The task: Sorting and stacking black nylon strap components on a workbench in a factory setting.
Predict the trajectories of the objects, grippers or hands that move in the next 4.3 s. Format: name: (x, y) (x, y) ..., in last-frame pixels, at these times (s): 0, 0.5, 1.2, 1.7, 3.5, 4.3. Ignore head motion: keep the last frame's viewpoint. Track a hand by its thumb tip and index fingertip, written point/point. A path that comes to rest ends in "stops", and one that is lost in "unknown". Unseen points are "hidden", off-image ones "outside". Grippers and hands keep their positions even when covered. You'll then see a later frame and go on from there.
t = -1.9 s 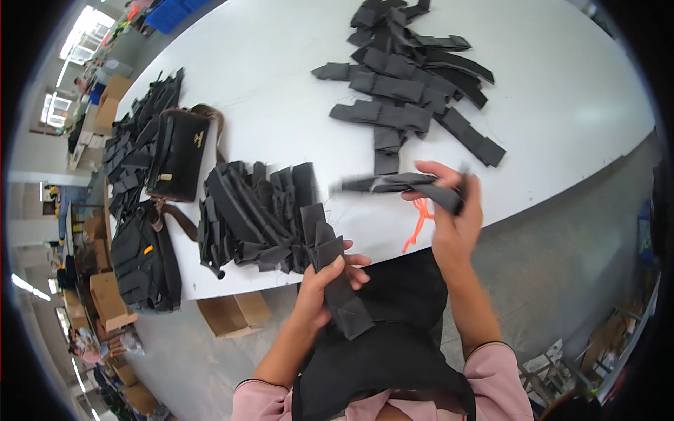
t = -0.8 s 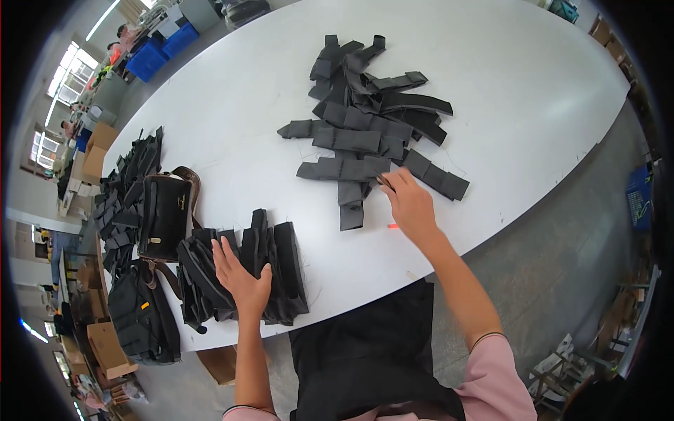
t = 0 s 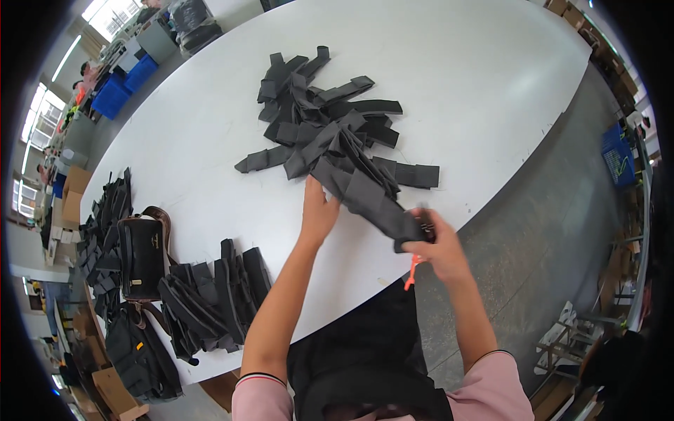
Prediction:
thread snips with orange cord: (425, 224) (420, 174) (588, 139) (385, 261) hidden (327, 267)
black nylon strap: (369, 202) (339, 264) hidden hidden hidden hidden
black nylon strap: (405, 174) (401, 173) (538, 113) (361, 257) (300, 253) hidden
black nylon strap: hidden hidden (448, 78) (386, 177) (340, 197) hidden
left hand: (341, 191)/(323, 163) (320, 198)/(305, 173) (305, 146)/(285, 119) (327, 224)/(336, 220) (296, 253)/(305, 241) (297, 305)/(305, 297)
right hand: (407, 241)/(410, 212) (413, 185)/(415, 168) (573, 129)/(578, 130) (373, 267)/(376, 273) (348, 233)/(356, 200) (336, 275)/(336, 259)

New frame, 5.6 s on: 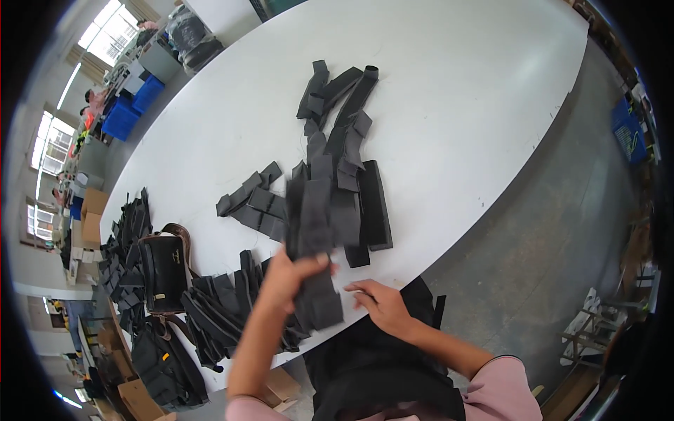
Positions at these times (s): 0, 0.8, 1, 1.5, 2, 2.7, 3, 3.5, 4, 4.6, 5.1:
thread snips with orange cord: (363, 294) (431, 232) (383, 271) (320, 283) (342, 274) (350, 271) (386, 269) (349, 256) (324, 249) (320, 246) (319, 252)
second bundle of black straps: (311, 253) (311, 287) (323, 316) (310, 321) (304, 261) (330, 246) (331, 265) (295, 288) (300, 298) (287, 308) (285, 312)
left hand: (327, 251)/(326, 243) (322, 287)/(321, 277) (323, 319)/(329, 306) (317, 331)/(316, 309) (309, 258)/(304, 247) (345, 254)/(315, 227) (347, 280)/(322, 257) (307, 288)/(303, 281) (308, 303)/(310, 293) (300, 316)/(299, 303) (299, 326)/(295, 308)
right hand: (352, 291)/(350, 280) (431, 240)/(422, 227) (386, 277)/(384, 263) (336, 284)/(326, 281) (337, 281)/(349, 250) (351, 262)/(345, 258) (373, 264)/(362, 255) (353, 261)/(349, 248) (331, 255)/(328, 249) (328, 253)/(323, 242) (330, 257)/(325, 249)

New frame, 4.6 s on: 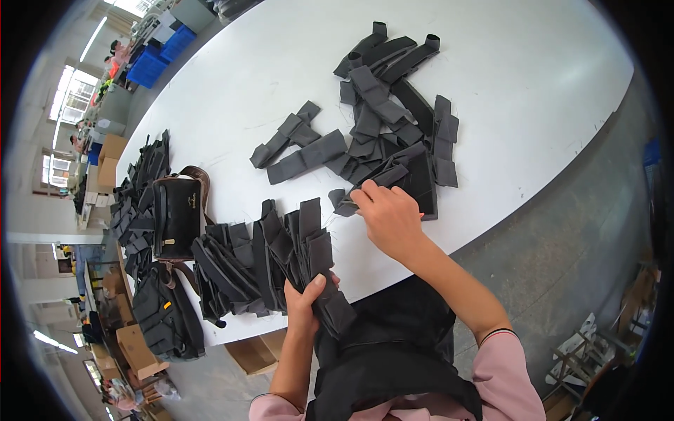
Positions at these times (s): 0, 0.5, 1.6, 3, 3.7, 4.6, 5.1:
thread snips with orange cord: (355, 202) (353, 208) (404, 205) (442, 218) (390, 224) (443, 220) (372, 276)
second bundle of black straps: (309, 265) (306, 270) (332, 234) (323, 217) (317, 253) (406, 203) (353, 255)
left hand: (323, 276)/(322, 262) (321, 288)/(317, 266) (359, 250)/(333, 227) (345, 243)/(337, 210) (351, 276)/(328, 238) (413, 218)/(398, 190) (357, 271)/(356, 243)
right hand: (363, 211)/(360, 198) (364, 216)/(361, 206) (402, 217)/(407, 198) (422, 212)/(426, 214) (396, 229)/(396, 212) (426, 229)/(441, 211) (359, 280)/(364, 242)

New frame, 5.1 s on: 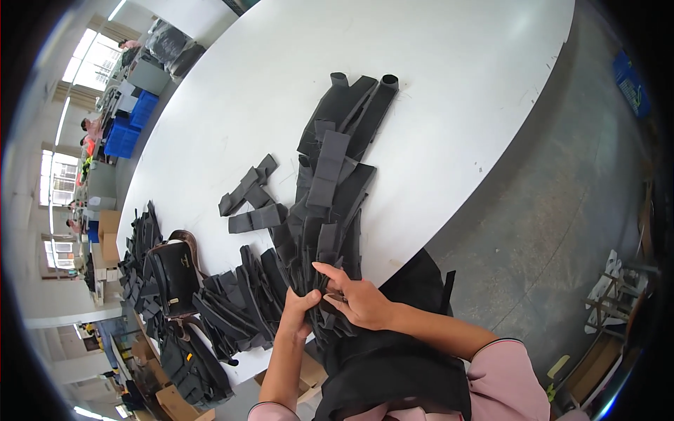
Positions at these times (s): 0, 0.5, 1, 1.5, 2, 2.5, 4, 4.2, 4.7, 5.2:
thread snips with orange cord: (337, 294) (340, 224) (312, 227) (314, 228) (351, 228) (388, 195) (369, 232) (372, 253) (360, 259) (361, 264)
second bundle of black straps: (316, 279) (264, 259) (273, 258) (261, 272) (198, 311) (228, 307) stops
black nylon strap: hidden hidden hidden hidden hidden (365, 219) (367, 283) (364, 289) (363, 293) (360, 295)
left hand: (321, 293)/(323, 266) (290, 268)/(274, 253) (298, 276)/(270, 252) (289, 287)/(265, 265) (228, 319)/(185, 301) (248, 291)/(223, 280) (365, 303)/(359, 273) (360, 311)/(355, 286) (356, 315)/(354, 288) (349, 317)/(350, 290)
right hand: (329, 300)/(320, 266) (343, 230)/(342, 210) (318, 231)/(316, 221) (324, 235)/(320, 226) (342, 233)/(339, 214) (367, 207)/(371, 203) (371, 237)/(366, 224) (378, 258)/(371, 247) (375, 262)/(373, 260) (376, 266)/(378, 266)

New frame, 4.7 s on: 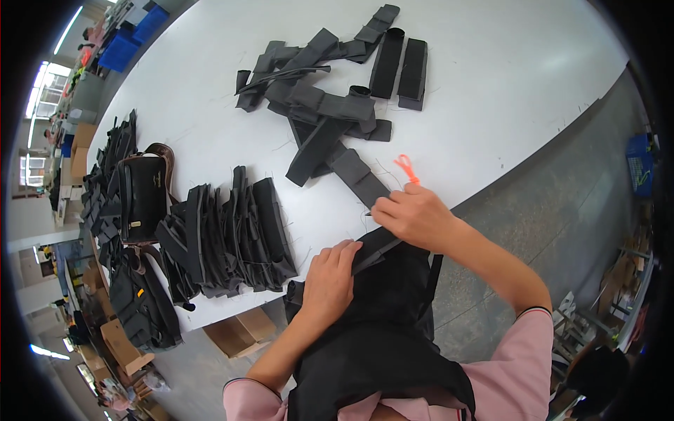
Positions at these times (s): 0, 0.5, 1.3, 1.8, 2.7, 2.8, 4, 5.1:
thread snips with orange cord: (373, 214) (373, 220) (363, 212) (502, 48) (387, 197) (375, 181) (364, 149) (371, 193)
black nylon strap: (363, 253) (361, 253) (314, 224) (285, 17) hidden hidden hidden hidden
black nylon strap: (360, 179) (360, 179) (353, 183) (470, 32) hidden hidden hidden hidden
third bundle of black straps: hidden hidden hidden hidden (308, 198) (308, 196) (236, 224) (299, 227)
left hand: (348, 275)/(357, 244) (341, 276)/(354, 245) (311, 215)/(324, 217) (292, 13)/(312, 13) (318, 206)/(322, 188) (316, 206)/(320, 186) (249, 247)/(248, 193) (305, 218)/(308, 207)
right hand: (388, 221)/(387, 219) (388, 226)/(391, 226) (370, 215)/(373, 182) (478, 49)/(450, 43) (369, 196)/(367, 184) (361, 184)/(360, 170) (350, 161)/(361, 142) (356, 209)/(359, 209)

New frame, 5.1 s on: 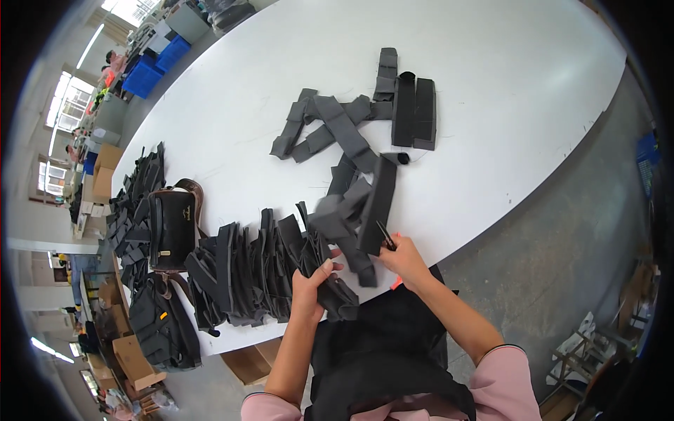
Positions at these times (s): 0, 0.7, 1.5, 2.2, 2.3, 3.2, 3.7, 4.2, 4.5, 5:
thread snips with orange cord: (386, 237) (362, 111) (397, 261) (382, 272) (370, 284) (337, 251) (321, 235) (346, 296) (358, 249) hidden
third bundle of black straps: (321, 268) (353, 244) (348, 273) (337, 279) (334, 286) (307, 281) (266, 267) (336, 275) (307, 281) (297, 286)
black nylon strap: hidden hidden (357, 194) (351, 207) (347, 209) (337, 213) (341, 211) hidden hidden hidden
left hand: (327, 261)/(329, 251) (370, 257)/(367, 240) (333, 257)/(351, 259) (324, 284)/(339, 274) (317, 278)/(336, 270) (330, 285)/(307, 269) (288, 273)/(274, 255) (332, 275)/(338, 272) (326, 289)/(309, 273) (318, 305)/(302, 282)
right hand: (372, 252)/(376, 251) (351, 123)/(357, 116) (378, 278)/(376, 272) (362, 275)/(353, 274) (360, 278)/(348, 279) (335, 245)/(327, 238) (331, 239)/(332, 228) (336, 298)/(339, 280) (352, 253)/(357, 242) (328, 262)/(323, 257)

